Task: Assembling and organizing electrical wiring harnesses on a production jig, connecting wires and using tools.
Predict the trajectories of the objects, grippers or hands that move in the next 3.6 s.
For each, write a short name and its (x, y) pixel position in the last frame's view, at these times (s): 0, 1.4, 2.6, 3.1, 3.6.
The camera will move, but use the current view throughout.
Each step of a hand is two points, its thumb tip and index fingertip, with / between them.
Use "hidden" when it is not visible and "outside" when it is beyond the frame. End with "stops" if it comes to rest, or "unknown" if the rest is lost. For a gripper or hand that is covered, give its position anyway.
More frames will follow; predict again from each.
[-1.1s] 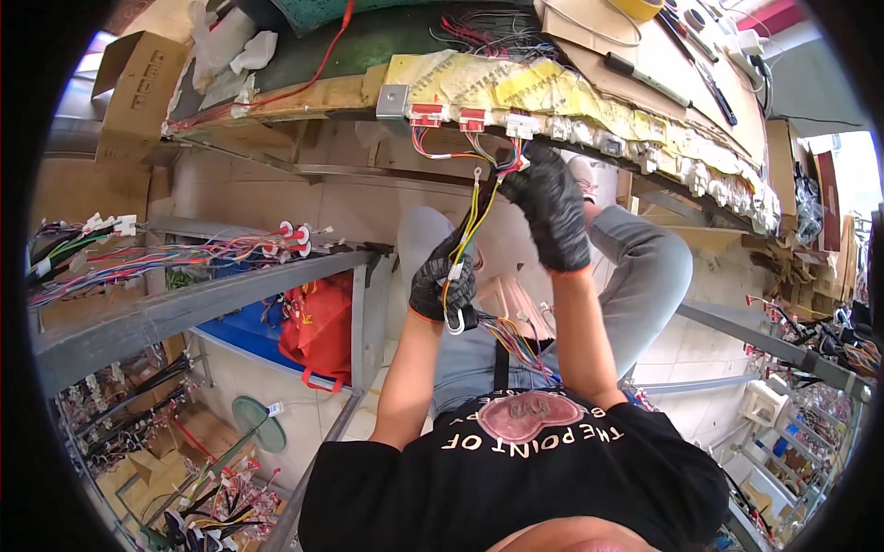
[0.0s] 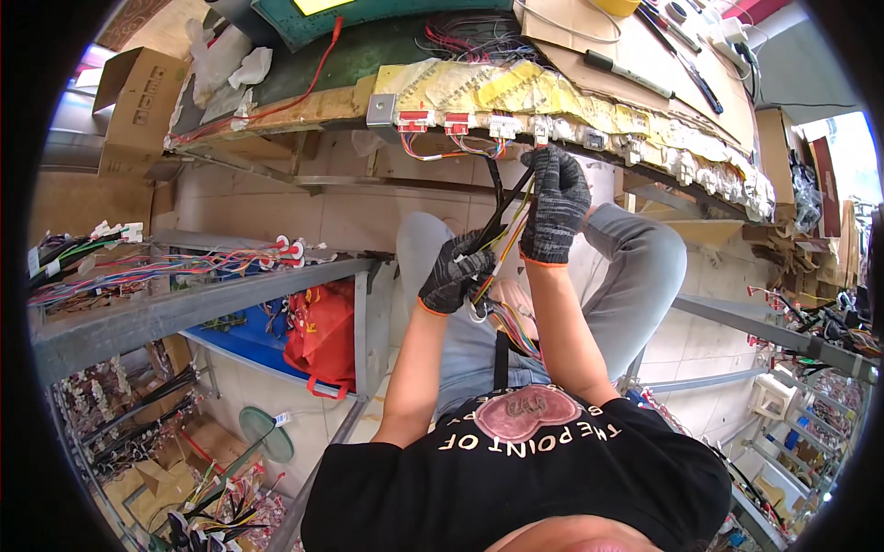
multicolored wiring harness with white connectors: (492, 259) (509, 264) (522, 262) (541, 275) (570, 291)
left hand: (488, 254)/(501, 232) (504, 249)/(512, 227) (500, 275)/(492, 260) (569, 297)/(576, 287) (575, 285)/(594, 278)
right hand: (544, 153)/(537, 150) (547, 190)/(542, 171) (576, 160)/(556, 161) (600, 211)/(604, 187) (618, 247)/(613, 229)

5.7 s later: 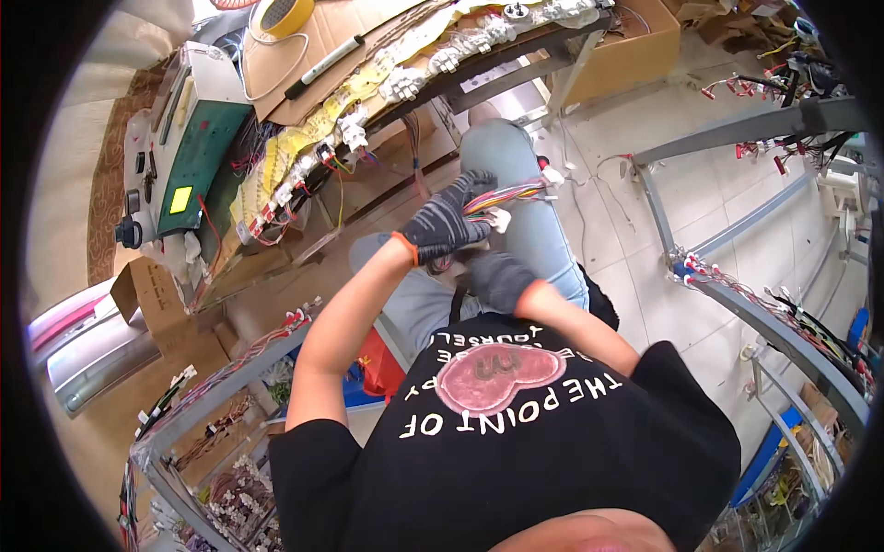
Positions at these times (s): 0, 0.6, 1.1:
multicolored wiring harness with white connectors: (478, 204) (498, 189) (475, 157)
left hand: (497, 224)/(492, 191) (495, 208)/(487, 178) (418, 132)/(448, 130)
right hand: (446, 274)/(440, 258) (515, 117)/(508, 101) (461, 85)/(457, 77)

